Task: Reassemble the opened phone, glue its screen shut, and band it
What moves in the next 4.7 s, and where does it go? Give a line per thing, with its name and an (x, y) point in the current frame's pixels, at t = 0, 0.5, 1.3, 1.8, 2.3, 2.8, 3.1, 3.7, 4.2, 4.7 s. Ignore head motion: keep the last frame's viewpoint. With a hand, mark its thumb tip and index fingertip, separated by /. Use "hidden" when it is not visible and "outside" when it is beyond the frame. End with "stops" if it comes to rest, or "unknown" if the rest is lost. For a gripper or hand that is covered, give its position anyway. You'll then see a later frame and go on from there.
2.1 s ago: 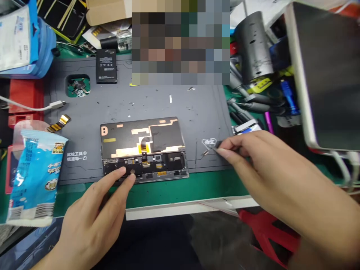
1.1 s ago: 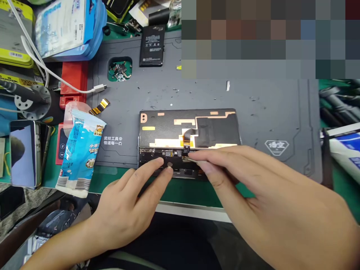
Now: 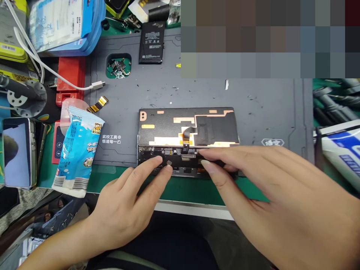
small metal connector bracket: (190, 156) (188, 156) (323, 140) (283, 153) hidden hidden hidden hidden hidden hidden
small metal connector bracket: (267, 153) (267, 153) (267, 153) (267, 153) (263, 155) (192, 158) (185, 157) (186, 158) stops
left hand: (147, 184)/(168, 169) (146, 184)/(167, 168) (144, 182)/(167, 167) (149, 179)/(167, 165) (146, 182)/(168, 168) (146, 185)/(167, 168) (147, 188)/(168, 171) (155, 189)/(174, 169) (160, 193)/(180, 171) (177, 177)/(186, 167)
right hand: (207, 165)/(200, 155) (204, 161)/(199, 157) (335, 148)/(337, 148) (299, 158)/(286, 150) (274, 161)/(271, 163) (206, 166)/(196, 161) (199, 162)/(190, 159) (244, 160)/(226, 151) (216, 169)/(213, 165) unknown

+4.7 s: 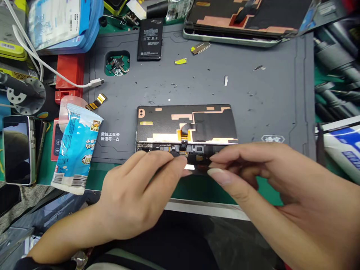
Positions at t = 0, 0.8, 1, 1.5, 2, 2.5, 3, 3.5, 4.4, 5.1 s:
left hand: (174, 173)/(183, 164) (180, 173)/(183, 156) (168, 179)/(177, 165) (172, 183)/(178, 157) (166, 186)/(181, 158) (166, 185)/(182, 159) (165, 185)/(181, 157) (164, 186)/(180, 155) (165, 181)/(175, 153) (157, 184)/(179, 158)

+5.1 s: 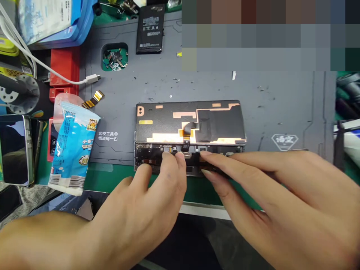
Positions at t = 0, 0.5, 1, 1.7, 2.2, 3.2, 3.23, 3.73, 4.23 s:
left hand: (156, 186)/(180, 159) (160, 190)/(174, 165) (167, 194)/(181, 165) (159, 194)/(178, 165) (159, 194)/(177, 165) (151, 164)/(157, 166) (152, 164)/(158, 166) (152, 161)/(159, 159) (149, 158)/(163, 149)
right hand: (213, 175)/(204, 157) (208, 166)/(201, 157) (209, 166)/(201, 154) (210, 167)/(192, 155) (200, 161)/(191, 160) (207, 158)/(195, 162) (207, 158)/(196, 162) (201, 159)/(198, 164) (200, 157)/(197, 164)

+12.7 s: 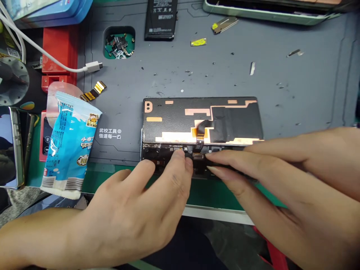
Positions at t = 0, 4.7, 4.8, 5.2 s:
left hand: (166, 192)/(189, 164) (161, 188)/(182, 165) (162, 188)/(181, 166) (159, 190)/(178, 168)

